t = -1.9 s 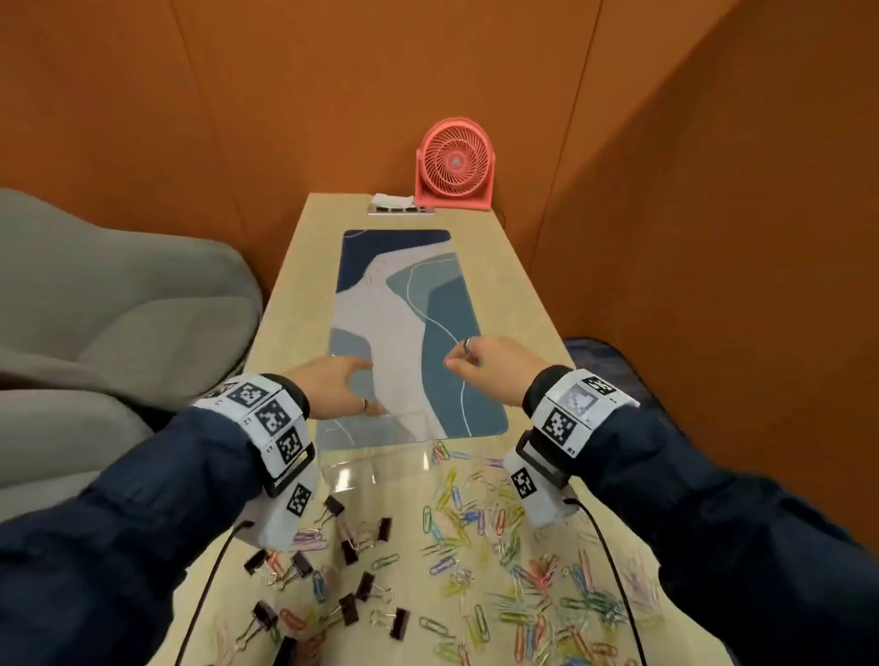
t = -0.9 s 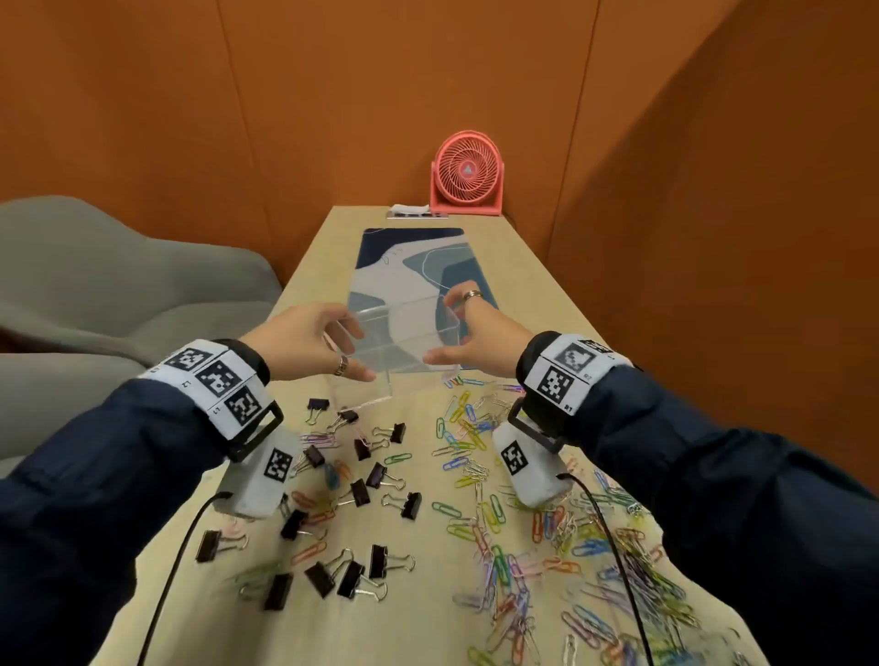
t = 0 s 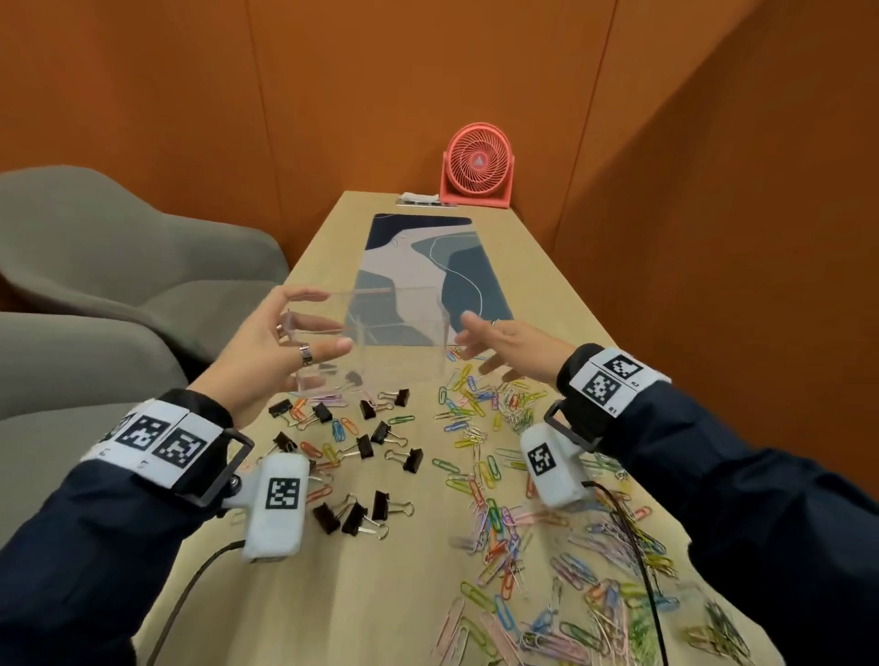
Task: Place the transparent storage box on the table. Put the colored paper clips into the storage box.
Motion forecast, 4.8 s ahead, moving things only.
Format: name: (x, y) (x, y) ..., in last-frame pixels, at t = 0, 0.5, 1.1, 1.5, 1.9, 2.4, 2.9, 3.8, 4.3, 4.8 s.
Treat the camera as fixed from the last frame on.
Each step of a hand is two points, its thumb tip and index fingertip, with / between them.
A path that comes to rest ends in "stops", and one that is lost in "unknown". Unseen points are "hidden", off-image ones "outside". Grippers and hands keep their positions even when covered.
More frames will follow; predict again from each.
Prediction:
left hand: (350, 346)/(335, 295) (360, 335)/(335, 293) (360, 338)/(341, 295) (354, 333)/(337, 289) (362, 341)/(344, 297) (368, 342)/(348, 296) (371, 345)/(352, 298) (363, 358)/(345, 309) (363, 357)/(343, 309) (354, 354)/(333, 307)
right hand: (462, 317)/(454, 342) (450, 371)/(460, 360) (469, 368)/(489, 362) (469, 398)/(481, 391) (501, 369)/(503, 371) (477, 393)/(466, 384) (521, 376)/(534, 377) (525, 370)/(525, 360) (473, 380)/(482, 374) (456, 421)/(443, 406)

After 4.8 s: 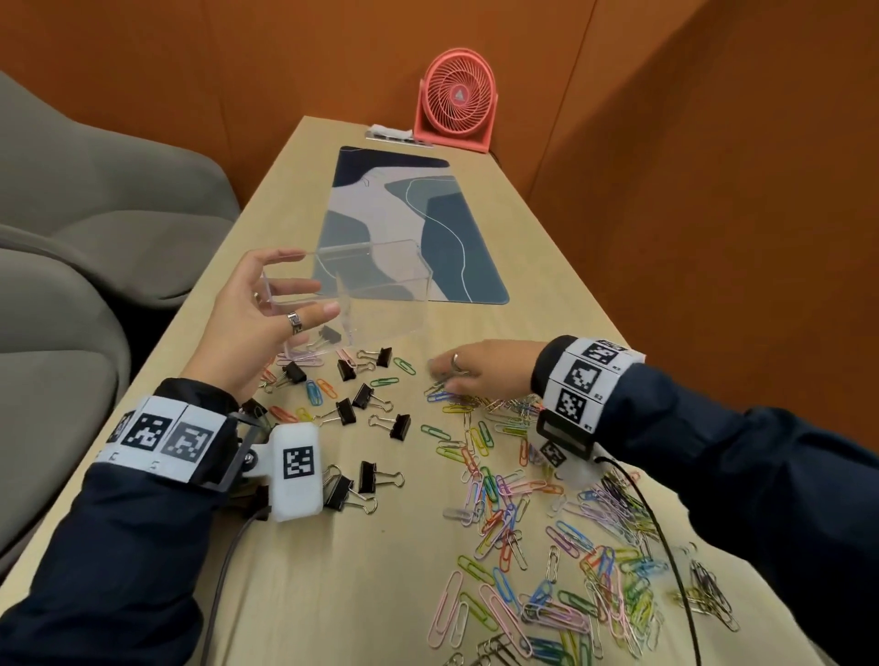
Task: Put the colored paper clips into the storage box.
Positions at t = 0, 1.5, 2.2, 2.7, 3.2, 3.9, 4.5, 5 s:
transparent storage box: (349, 294) (354, 299) (376, 322) (382, 331) (387, 337) (374, 328) (374, 324) (360, 315)
bunch of colored paper clips: hidden (496, 397) (476, 258) (423, 296) (421, 358) (403, 356) (403, 350) (392, 339)
left hand: (338, 309)/(311, 251) (347, 315)/(320, 253) (362, 332)/(344, 272) (371, 335)/(354, 281) (374, 338)/(358, 282) (366, 333)/(347, 277) (363, 328)/(345, 271) (354, 318)/(327, 266)
right hand: (446, 385)/(429, 368) (489, 425)/(483, 399) (464, 280)/(466, 266) (413, 315)/(407, 293) (416, 314)/(398, 295) (449, 304)/(459, 312) (445, 256)/(448, 266) (455, 442)/(425, 406)

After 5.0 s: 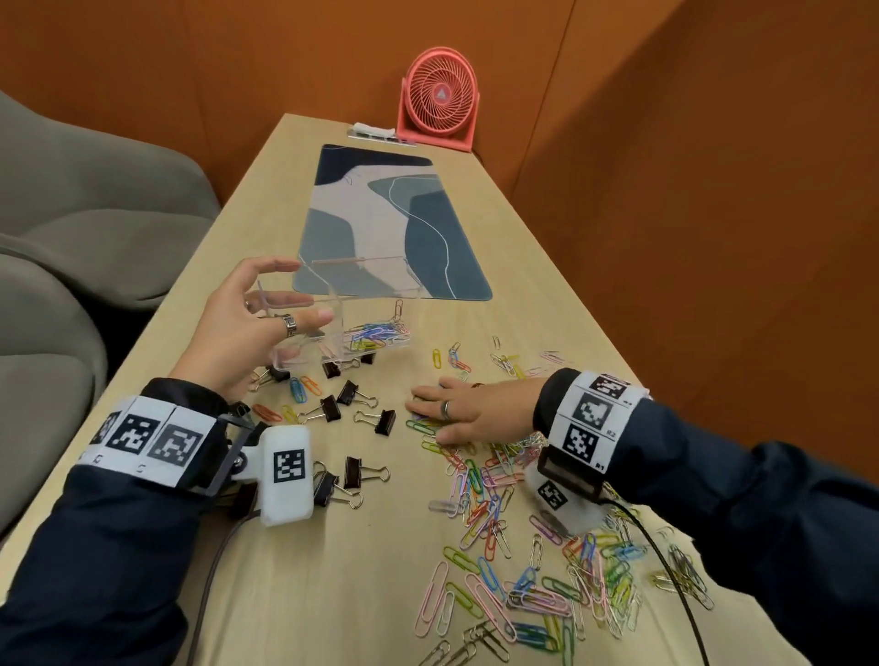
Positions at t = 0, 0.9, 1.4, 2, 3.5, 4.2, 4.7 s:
transparent storage box: (343, 310) (356, 315) (357, 317) (354, 316) (353, 319) (369, 333) (377, 330)
bunch of colored paper clips: (375, 334) (390, 342) (389, 342) (384, 341) (383, 343) (396, 357) (409, 356)
bunch of colored paper clips: hidden hidden hidden hidden (485, 394) (449, 256) (415, 286)
left hand: (337, 313)/(309, 261) (349, 323)/(327, 266) (353, 322)/(328, 266) (351, 321)/(325, 264) (347, 322)/(324, 266) (365, 334)/(344, 278) (368, 334)/(348, 281)
right hand: (440, 435)/(410, 401) (525, 354)/(541, 353) (480, 345)/(492, 326) (443, 367)/(435, 346) (476, 406)/(471, 398) (423, 260)/(422, 253) (405, 298)/(402, 288)

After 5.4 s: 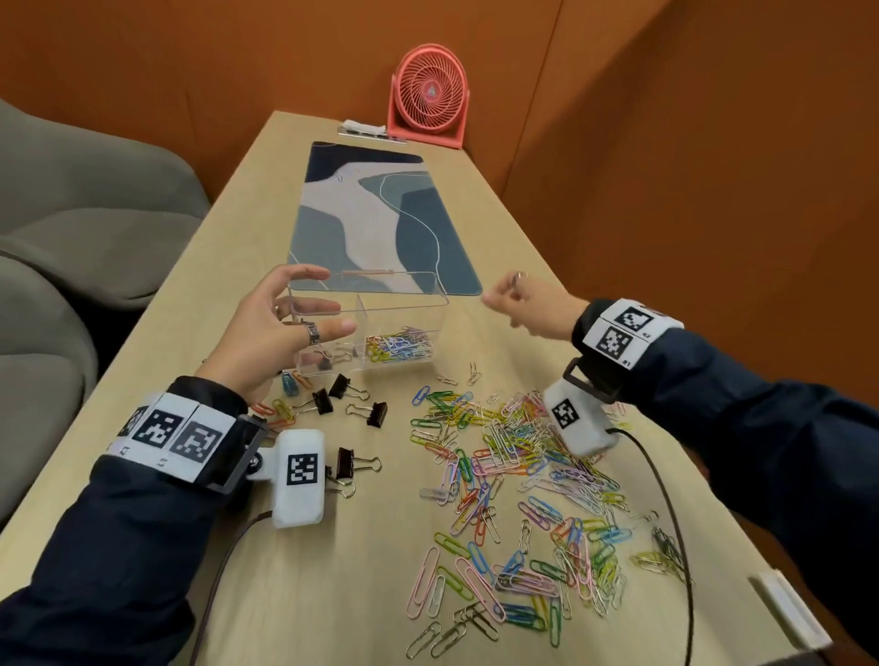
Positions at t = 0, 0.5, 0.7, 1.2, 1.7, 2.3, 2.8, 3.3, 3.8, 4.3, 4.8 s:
transparent storage box: (367, 321) (372, 327) (374, 329) (375, 330) (377, 333) (377, 332) (384, 334) (380, 332) (379, 334) (355, 317) (344, 312)
bunch of colored paper clips: hidden hidden hidden (508, 410) (509, 410) (508, 357) (438, 281) (434, 288) (422, 278) (389, 329) hidden
left hand: (357, 326)/(339, 272) (364, 332)/(344, 276) (365, 334)/(347, 280) (366, 335)/(348, 278) (366, 338)/(352, 283) (371, 338)/(352, 281) (375, 343)/(359, 286) (374, 337)/(354, 285) (374, 337)/(354, 286) (346, 318)/(322, 269) (338, 312)/(312, 262)
right hand: (480, 295)/(487, 307) (530, 366)/(557, 407) (556, 341)/(560, 347) (496, 414)/(506, 390) (497, 425)/(495, 397) (498, 371)/(499, 360) (425, 297)/(425, 281) (408, 308)/(412, 280) (397, 302)/(396, 278) (460, 281)/(478, 297) (457, 430)/(427, 395)

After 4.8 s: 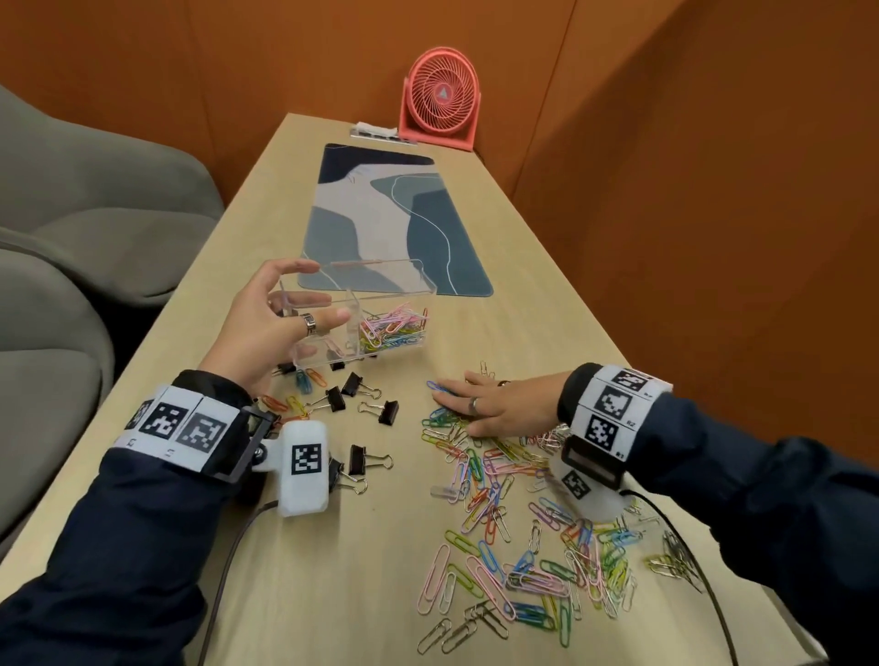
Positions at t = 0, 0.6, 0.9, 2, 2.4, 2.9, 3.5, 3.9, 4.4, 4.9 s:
transparent storage box: (358, 310) (362, 314) (368, 317) (393, 331) (396, 328) (396, 332) stops
bunch of colored paper clips: hidden (456, 424) (459, 426) (475, 282) (430, 333) hidden hidden hidden hidden hidden
bunch of colored paper clips: hidden hidden hidden hidden hidden hidden (521, 440) (512, 431) (510, 422) (519, 352)
left hand: (352, 311)/(327, 262) (355, 315)/(332, 266) (362, 319)/(338, 267) (383, 335)/(367, 279) (384, 335)/(370, 282) stops
right hand: (466, 430)/(438, 394) (464, 436)/(457, 401) (449, 467)/(432, 416) (464, 294)/(459, 285) (426, 297)/(424, 279) (566, 383)/(581, 391) (550, 370)/(561, 383) (497, 472)/(491, 414) (496, 441)/(489, 424) (497, 356)/(493, 341)

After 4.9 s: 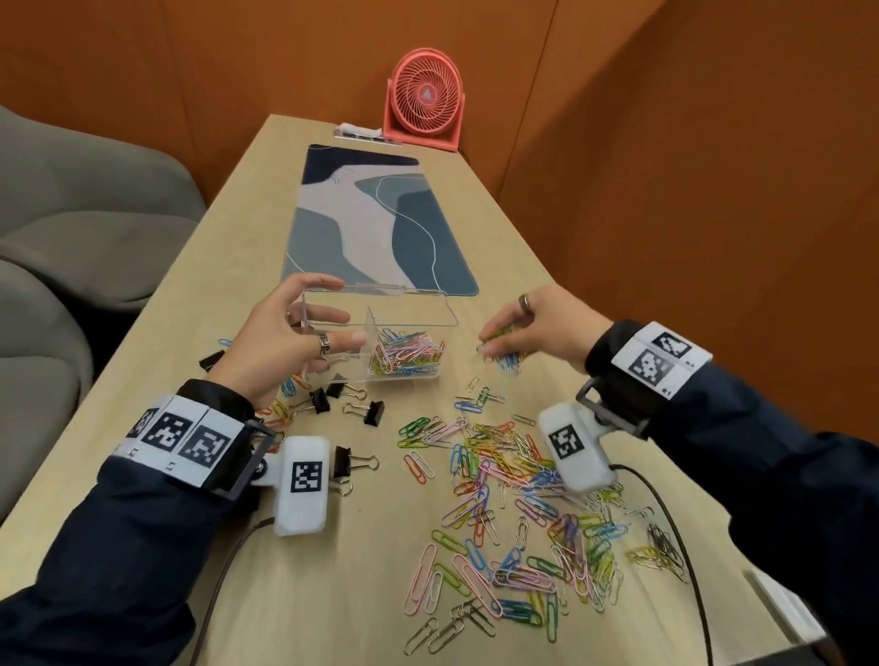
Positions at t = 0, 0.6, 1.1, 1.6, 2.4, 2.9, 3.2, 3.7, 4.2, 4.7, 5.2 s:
transparent storage box: (378, 335) (388, 338) (377, 328) (356, 318) (365, 321) (382, 331) (383, 332) (382, 330) (378, 328) (366, 319) (375, 319)
bunch of colored paper clips: (504, 350) (435, 292) (408, 337) hidden hidden hidden hidden hidden hidden hidden hidden
bunch of colored paper clips: hidden hidden (427, 432) (425, 433) (458, 397) (413, 292) (413, 339) hidden hidden hidden hidden
pile of colored paper clips: (515, 525) (515, 525) (515, 525) (515, 525) (515, 525) (515, 525) (515, 525) (515, 525) (515, 525) (516, 550) (525, 530)
left hand: (373, 337)/(354, 283) (375, 342)/(363, 290) (361, 333)/(347, 281) (346, 320)/(322, 270) (355, 326)/(336, 273) (378, 345)/(355, 285) (377, 343)/(356, 285) (369, 338)/(354, 284) (366, 336)/(349, 281) (356, 329)/(338, 274) (365, 328)/(345, 272)
right hand: (481, 354)/(478, 340) (414, 295)/(411, 285) (438, 265)/(458, 275) (406, 473)/(392, 430) (447, 393)/(444, 387) (403, 302)/(398, 290) (401, 316)/(402, 308) (458, 293)/(459, 316) (448, 266)/(449, 285) (468, 565)/(410, 522) (489, 591)/(428, 531)

